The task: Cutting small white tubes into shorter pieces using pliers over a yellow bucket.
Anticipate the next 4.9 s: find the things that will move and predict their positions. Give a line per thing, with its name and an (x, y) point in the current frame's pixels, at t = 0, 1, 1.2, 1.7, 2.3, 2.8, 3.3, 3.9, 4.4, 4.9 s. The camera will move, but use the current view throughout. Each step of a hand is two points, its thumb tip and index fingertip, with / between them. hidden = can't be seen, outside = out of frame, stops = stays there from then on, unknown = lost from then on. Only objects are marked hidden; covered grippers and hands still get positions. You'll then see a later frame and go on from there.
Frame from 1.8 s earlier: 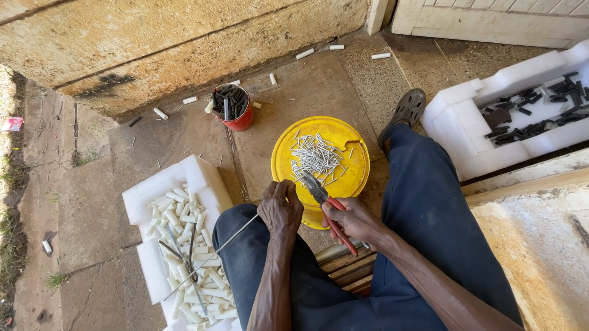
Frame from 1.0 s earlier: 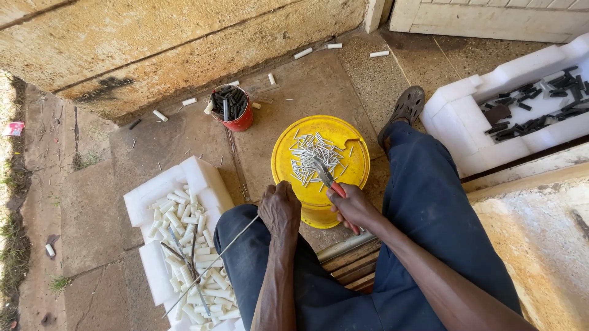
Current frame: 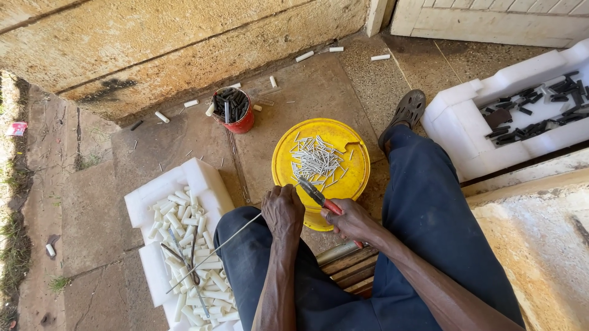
red-handled pliers: (328, 205) (319, 202) (320, 203) (321, 204) (330, 205) (321, 213) (333, 194) (321, 211) (329, 203) (323, 201)
long thin white rod: (225, 243) (229, 238) (230, 237) (233, 236) (231, 239) (231, 241) (231, 241) (232, 240) (234, 235) (240, 233)
right hand: (322, 214)/(324, 216) (312, 211)/(311, 211) (313, 206)/(317, 210) (316, 217)/(317, 217) (326, 213)/(326, 218) (318, 213)/(312, 218) (329, 200)/(327, 200) (317, 218)/(315, 218) (326, 211)/(324, 210) (317, 210)/(317, 211)

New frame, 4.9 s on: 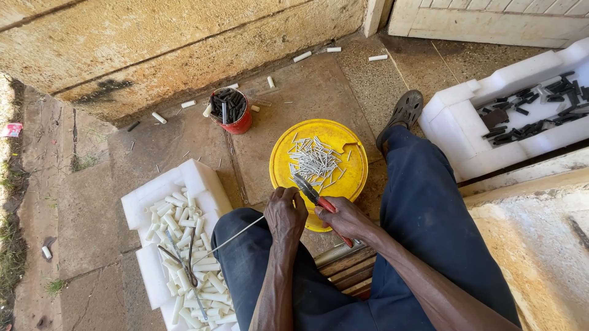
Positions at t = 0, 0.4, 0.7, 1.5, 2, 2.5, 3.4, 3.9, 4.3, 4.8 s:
red-handled pliers: (321, 202) (320, 203) (321, 204) (325, 205) (326, 212) (327, 202) (328, 200) (330, 195) (320, 195) (322, 208)
right hand: (315, 211)/(316, 213) (314, 211)/(313, 210) (315, 215)/(319, 218) (323, 215)/(322, 217) (323, 214)/(322, 224) (327, 214)/(326, 201) (323, 207)/(325, 212) (323, 196)/(323, 203) (317, 195)/(315, 202) (316, 211)/(314, 214)

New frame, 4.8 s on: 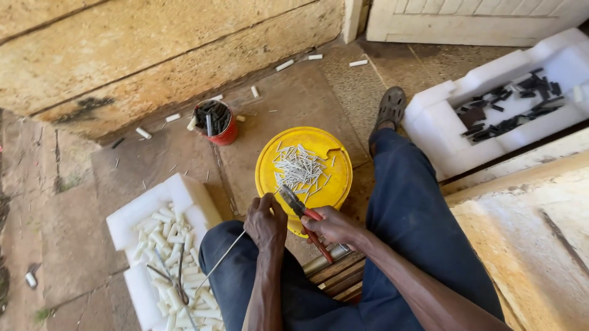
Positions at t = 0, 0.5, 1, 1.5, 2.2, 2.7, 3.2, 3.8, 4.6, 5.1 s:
long thin white rod: (230, 247) (235, 242) stops
left hand: (272, 199)/(274, 200) (273, 199)/(274, 193) (277, 198)/(280, 197) (278, 197)/(280, 198) (278, 199)/(280, 200) (279, 199)/(281, 200) (279, 198)/(282, 198) (285, 198)/(285, 200) stops
right hand: (301, 220)/(299, 223) (299, 226)/(314, 229) (311, 222)/(308, 219) (306, 221)/(306, 223) (307, 218)/(306, 217) (305, 215)/(306, 218) (305, 215)/(306, 217) (303, 214)/(306, 216) (303, 220)/(308, 224) (301, 220)/(306, 227)

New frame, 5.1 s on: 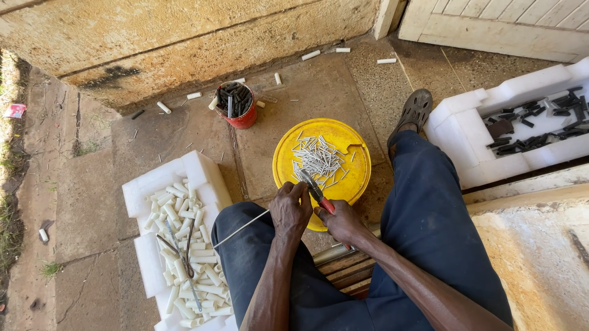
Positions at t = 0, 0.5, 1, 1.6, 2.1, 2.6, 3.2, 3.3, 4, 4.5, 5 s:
left hand: (305, 186)/(307, 189) (304, 185)/(305, 188) (296, 182)/(298, 185) (298, 180)/(300, 182) (297, 185)/(302, 182) (296, 185)/(299, 181) (292, 183)/(296, 180) (293, 183)/(296, 181) (292, 184)/(294, 183) (293, 186)/(295, 185) (294, 188)/(295, 189)
right hand: (317, 210)/(322, 218) (315, 207)/(315, 210) (322, 212)/(322, 217) (324, 202)/(315, 218) (328, 212)/(327, 199) (324, 213)/(325, 218) (320, 205)/(318, 214) (321, 201)/(319, 211) (314, 205)/(312, 211) stops

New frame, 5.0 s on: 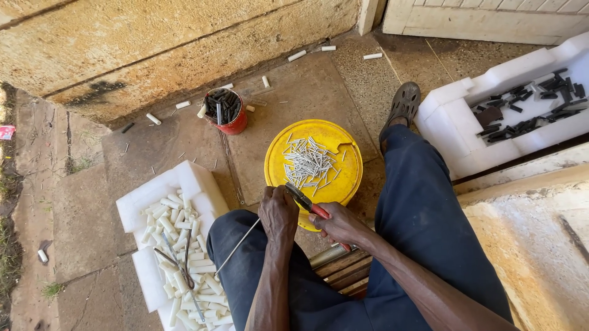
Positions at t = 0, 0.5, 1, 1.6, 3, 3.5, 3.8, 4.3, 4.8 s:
red-handled pliers: (314, 209) (316, 205) (313, 204) (313, 202) (318, 198) (324, 200) (316, 210) (327, 190) (316, 203)
right hand: (313, 222)/(307, 217) (313, 214)/(309, 212) (308, 213)/(307, 213) (308, 209)/(310, 215) (311, 205)/(311, 209) (318, 205)/(319, 215) (316, 203)/(306, 218) (321, 195)/(319, 198) (311, 210)/(311, 211)

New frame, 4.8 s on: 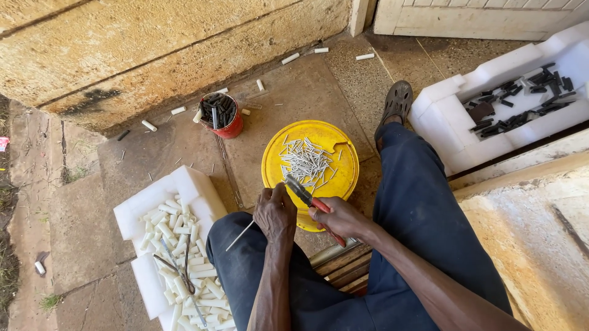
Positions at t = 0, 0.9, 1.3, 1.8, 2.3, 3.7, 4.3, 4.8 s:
right hand: (310, 210)/(309, 211) (310, 209)/(310, 210) (314, 206)/(314, 207) (312, 207)/(314, 208) (309, 209)/(311, 210) (319, 207)/(321, 211) (318, 208)/(315, 207) (311, 198)/(303, 205)

